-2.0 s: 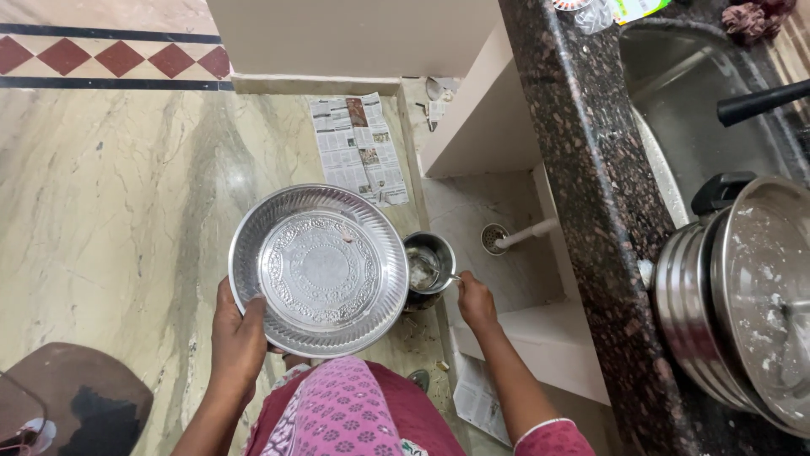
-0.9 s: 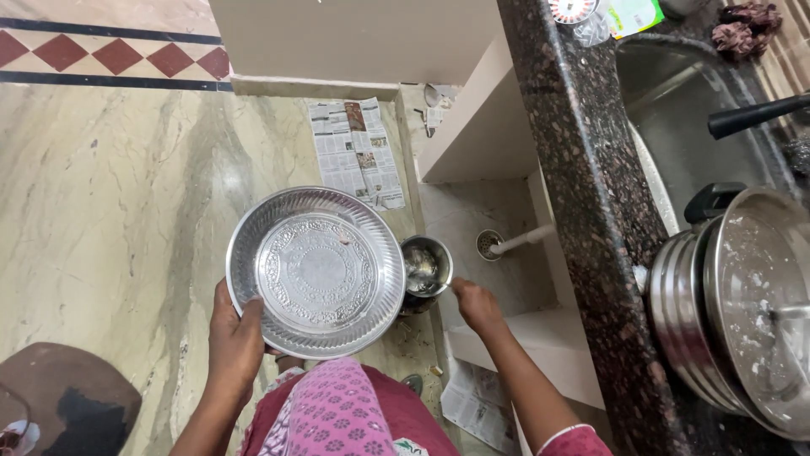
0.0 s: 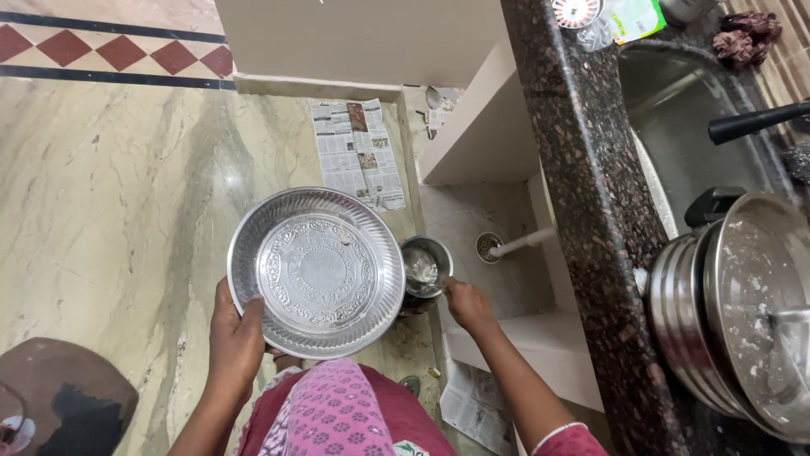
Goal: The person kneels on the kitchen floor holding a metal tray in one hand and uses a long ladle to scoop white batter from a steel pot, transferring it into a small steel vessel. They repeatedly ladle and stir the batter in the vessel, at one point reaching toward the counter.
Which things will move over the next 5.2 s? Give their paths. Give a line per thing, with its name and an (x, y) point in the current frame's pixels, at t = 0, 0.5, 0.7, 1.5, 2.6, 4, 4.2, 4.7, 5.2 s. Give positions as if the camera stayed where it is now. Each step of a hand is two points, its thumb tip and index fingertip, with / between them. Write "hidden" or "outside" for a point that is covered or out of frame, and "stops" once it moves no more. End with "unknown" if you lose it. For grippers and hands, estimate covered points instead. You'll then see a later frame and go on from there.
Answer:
long steel ladle: (440, 285) (449, 273) (440, 284) (438, 276) (444, 265) (448, 267) (446, 289) (448, 268) (434, 268)
right hand: (450, 286)/(451, 287) (465, 277)/(465, 279) (456, 284)/(459, 284) (448, 280)/(450, 278) (460, 273)/(459, 274) (464, 274)/(462, 276) (461, 289)/(463, 290) (463, 275)/(461, 276) (448, 278)/(443, 276)

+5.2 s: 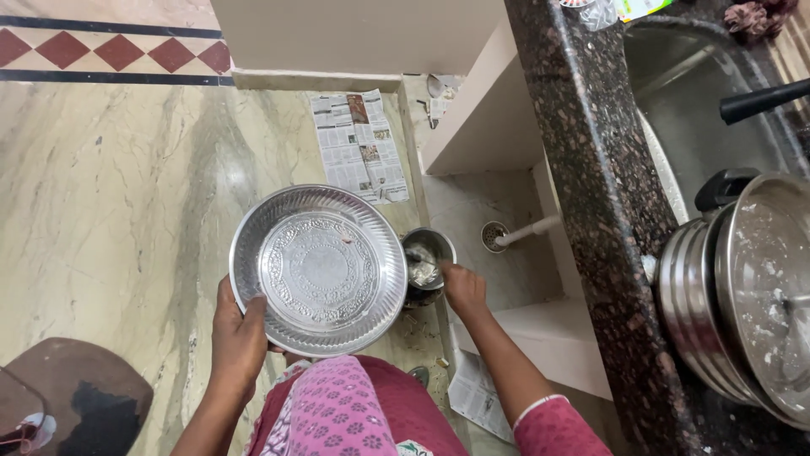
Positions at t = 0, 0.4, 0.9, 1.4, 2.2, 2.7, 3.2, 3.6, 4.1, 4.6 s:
long steel ladle: (434, 263) (444, 286) (447, 266) (439, 261) (440, 260) (432, 267) (446, 283) (443, 257) (440, 276) (456, 283)
right hand: (448, 273)/(444, 271) (461, 290)/(457, 289) (462, 274)/(460, 276) (452, 271)/(452, 268) (455, 268)/(454, 270) (445, 274)/(446, 273) (460, 283)/(460, 284) (455, 264)/(457, 266) (451, 282)/(450, 279) (464, 284)/(462, 283)

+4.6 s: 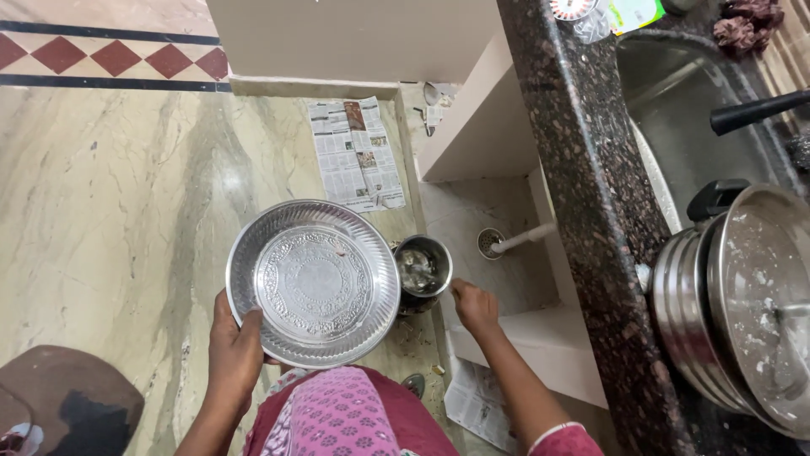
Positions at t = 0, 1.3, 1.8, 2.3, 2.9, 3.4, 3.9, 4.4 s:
long steel ladle: (445, 286) (425, 279) (437, 283) (424, 263) (424, 285) (439, 281) (426, 264) (435, 287)
left hand: (255, 310)/(253, 288) (259, 303)/(253, 277) (246, 304)/(244, 279) (251, 299)/(247, 271) stops
right hand: (454, 287)/(452, 286) (441, 289)/(435, 288) (450, 288)/(449, 290) (429, 274)/(433, 272) (430, 288)/(433, 286) (449, 284)/(452, 282) (432, 271)/(434, 268) (445, 287)/(447, 286)

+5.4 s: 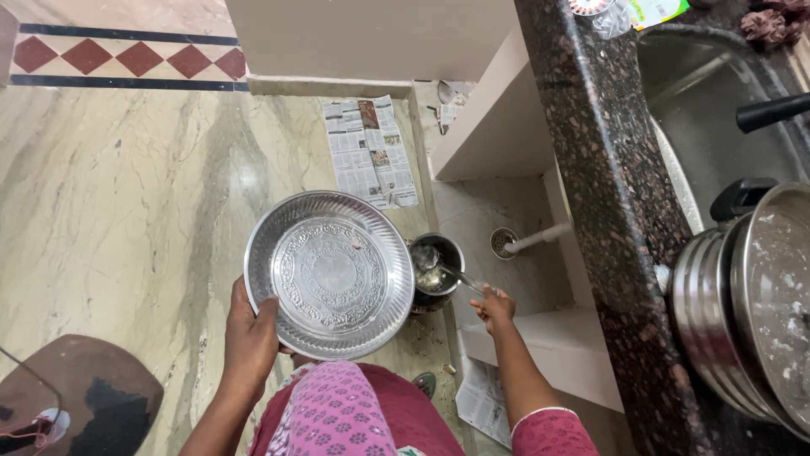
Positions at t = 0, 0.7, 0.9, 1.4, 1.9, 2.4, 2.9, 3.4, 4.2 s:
right hand: (486, 285)/(485, 288) (493, 311)/(492, 313) (494, 307)/(492, 307) (476, 289)/(478, 285) (479, 295)/(479, 294) (485, 298)/(482, 300) (493, 310)/(492, 317) (498, 299)/(496, 301) (468, 329)/(468, 314)

